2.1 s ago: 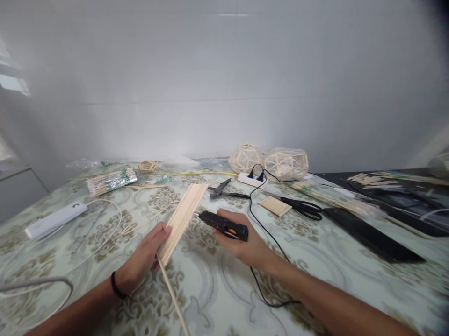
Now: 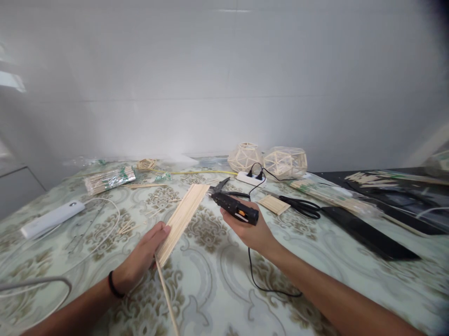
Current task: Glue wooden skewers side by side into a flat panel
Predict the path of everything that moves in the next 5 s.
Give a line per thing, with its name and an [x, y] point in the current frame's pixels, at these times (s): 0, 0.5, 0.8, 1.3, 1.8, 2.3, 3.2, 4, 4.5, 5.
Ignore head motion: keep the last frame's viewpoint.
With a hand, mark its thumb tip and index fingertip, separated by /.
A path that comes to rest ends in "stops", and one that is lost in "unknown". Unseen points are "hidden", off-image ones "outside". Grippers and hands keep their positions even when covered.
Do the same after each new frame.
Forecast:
flat panel of glued wooden skewers: [182, 221] [182, 222] [182, 222] [177, 216] [121, 174] [119, 176] [124, 181] [177, 207] [181, 209] [183, 210]
black hot glue gun with orange trigger: [235, 208] [235, 208] [237, 206] [227, 200] [216, 226] stops
single wooden skewer: hidden hidden hidden hidden hidden [152, 188] [163, 176] [198, 223] stops
left hand: [172, 225]/[166, 242] [172, 225]/[164, 242] [171, 224]/[164, 242] [165, 219]/[159, 235] [117, 187]/[113, 198] [110, 187]/[110, 201] [117, 190]/[115, 206] [162, 216]/[157, 229] stops
right hand: [219, 211]/[225, 216] [219, 209]/[226, 214] [220, 208]/[226, 212] [219, 207]/[226, 208] [216, 226]/[213, 213] [158, 193]/[158, 188] [161, 189]/[162, 186] [181, 233]/[185, 244] [182, 234]/[186, 244] [181, 238]/[187, 246]

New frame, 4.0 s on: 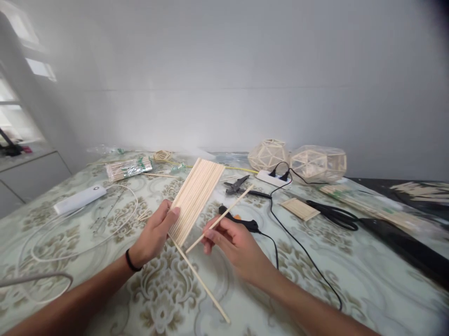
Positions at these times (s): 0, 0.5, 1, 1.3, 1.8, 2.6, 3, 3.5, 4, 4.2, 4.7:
flat panel of glued wooden skewers: [196, 200] [200, 202] [202, 204] [205, 207] [206, 209] [202, 212] stops
single wooden skewer: [220, 218] [219, 219] [219, 221] [219, 220] [217, 219] [211, 221] [212, 226] stops
left hand: [182, 208]/[175, 220] [181, 210]/[176, 222] [183, 211]/[177, 223] [184, 213]/[178, 226] [185, 213]/[178, 225] [183, 212]/[176, 226] [186, 216]/[177, 229] stops
right hand: [203, 227]/[204, 238] [203, 228]/[206, 239] [201, 232]/[206, 241] [201, 234]/[208, 243] [201, 234]/[209, 245] [246, 192]/[242, 184] [242, 195]/[244, 191] [243, 195]/[247, 194] stops

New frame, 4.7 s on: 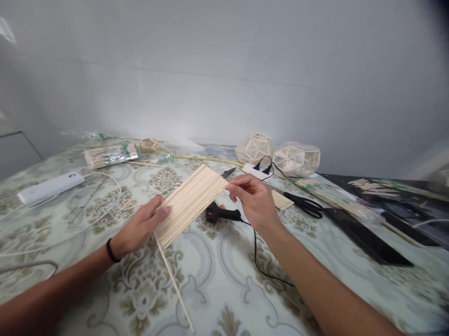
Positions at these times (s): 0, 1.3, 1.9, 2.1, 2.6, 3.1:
flat panel of glued wooden skewers: [190, 203] [196, 196] [197, 196] [197, 196] [196, 195] [183, 182]
single wooden skewer: [197, 215] [206, 206] [207, 207] [208, 207] [207, 206] hidden
left hand: [171, 205]/[162, 217] [173, 204]/[168, 214] [175, 206]/[169, 216] [175, 207]/[170, 216] [175, 206]/[170, 215] [171, 202]/[167, 202]
right hand: [226, 185]/[232, 186] [183, 239]/[185, 237] [183, 236]/[181, 242] [183, 234]/[182, 242] [186, 231]/[182, 241] [194, 215]/[192, 221]

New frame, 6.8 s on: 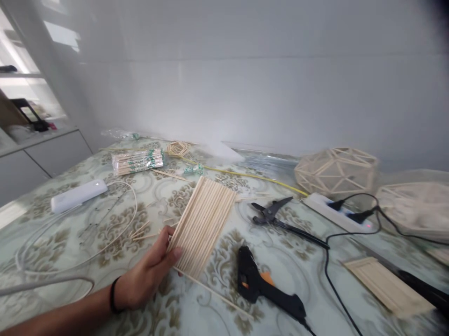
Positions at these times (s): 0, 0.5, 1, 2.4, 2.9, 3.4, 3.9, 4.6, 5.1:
flat panel of glued wooden skewers: [202, 225] [199, 231] [192, 234] [195, 257] [202, 263] [208, 275] [210, 287] [208, 313] [202, 313]
left hand: [180, 247]/[183, 249] [184, 254]/[187, 252] [185, 277]/[196, 236] [181, 325]/[198, 278] [183, 316]/[201, 270] [184, 320]/[204, 279] outside/[213, 287] outside/[208, 293] [179, 293]/[196, 290]

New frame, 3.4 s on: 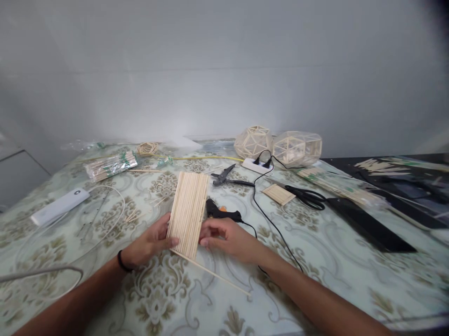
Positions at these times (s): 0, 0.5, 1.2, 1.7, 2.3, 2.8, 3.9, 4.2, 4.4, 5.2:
flat panel of glued wooden skewers: [188, 214] [190, 219] [192, 233] [189, 235] [190, 241] [190, 241] [191, 242] [193, 244] [196, 246] [196, 246]
left hand: [179, 242]/[187, 221] [183, 246]/[193, 221] [172, 256]/[192, 228] [173, 231]/[185, 232] [179, 236]/[187, 236] [178, 231]/[182, 239] [178, 226]/[172, 239] [180, 229]/[169, 242] stops
right hand: [198, 245]/[198, 242] [196, 247]/[203, 248] [202, 240]/[212, 230] [205, 241]/[206, 194] [221, 247]/[209, 198] [220, 253]/[206, 193] [222, 255]/[208, 200] [222, 261]/[210, 204] [224, 269]/[210, 204] [223, 270]/[207, 201]

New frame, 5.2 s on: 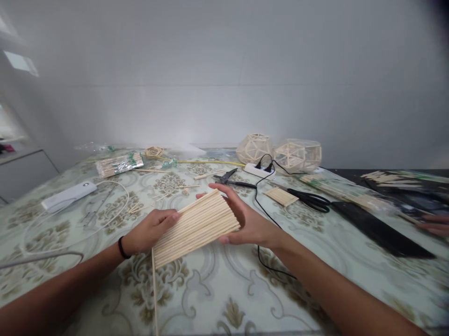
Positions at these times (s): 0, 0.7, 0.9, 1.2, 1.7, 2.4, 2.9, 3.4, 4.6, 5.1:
flat panel of glued wooden skewers: [196, 229] [191, 228] [191, 227] [191, 227] [191, 229] [190, 228] [192, 228] [195, 227] [195, 230] [200, 218]
left hand: [181, 214]/[168, 230] [178, 212]/[164, 227] [177, 212]/[163, 227] [174, 211]/[161, 226] [176, 209]/[163, 227] [175, 210]/[159, 227] [178, 213]/[165, 229] [178, 212]/[163, 228] [179, 214]/[164, 230] [177, 210]/[179, 213]
right hand: [221, 245]/[208, 186] [236, 238]/[209, 185] [239, 238]/[210, 183] [239, 245]/[211, 182] [241, 249]/[210, 182] [231, 247]/[209, 183] [232, 246]/[210, 185] [220, 248]/[209, 185] [224, 254]/[209, 191] [220, 237]/[216, 187]

